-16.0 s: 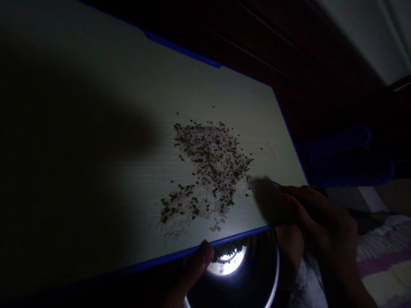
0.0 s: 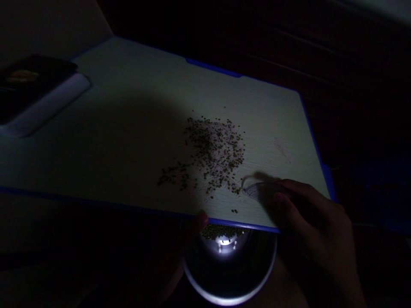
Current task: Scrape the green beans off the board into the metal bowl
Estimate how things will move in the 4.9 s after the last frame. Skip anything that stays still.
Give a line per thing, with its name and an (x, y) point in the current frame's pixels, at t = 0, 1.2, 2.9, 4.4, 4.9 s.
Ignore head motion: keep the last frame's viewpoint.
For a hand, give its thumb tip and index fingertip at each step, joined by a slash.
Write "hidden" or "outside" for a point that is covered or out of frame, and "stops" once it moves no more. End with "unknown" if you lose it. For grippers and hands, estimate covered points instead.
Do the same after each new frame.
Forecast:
metal spoon: (266, 187) (262, 197) (265, 179) (263, 192) (259, 199)
right hand: (274, 194)/(271, 186) (270, 205)/(266, 200) (274, 195)/(271, 185) (276, 204)/(271, 203) (270, 211)/(265, 209)

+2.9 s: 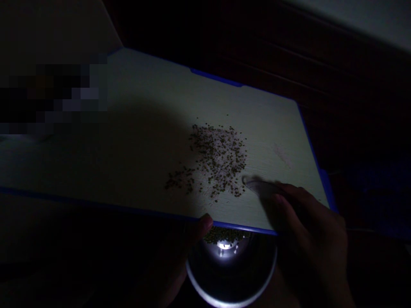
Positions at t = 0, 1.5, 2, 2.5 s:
metal spoon: (266, 184) (265, 196) (260, 203) (257, 212)
right hand: (275, 199)/(272, 190) (277, 208)/(272, 207) (272, 215)/(266, 213) (276, 219)/(271, 215)

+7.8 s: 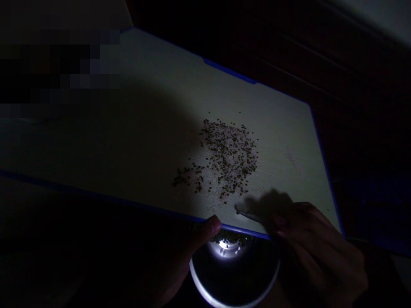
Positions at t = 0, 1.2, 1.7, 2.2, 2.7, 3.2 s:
metal spoon: hidden (260, 217) (251, 231) (252, 205) (243, 211) (247, 216)
round metal bowl: (234, 264) (234, 265) (230, 268) (225, 271) stops
left hand: (207, 214)/(208, 194) (214, 213)/(221, 194) unknown

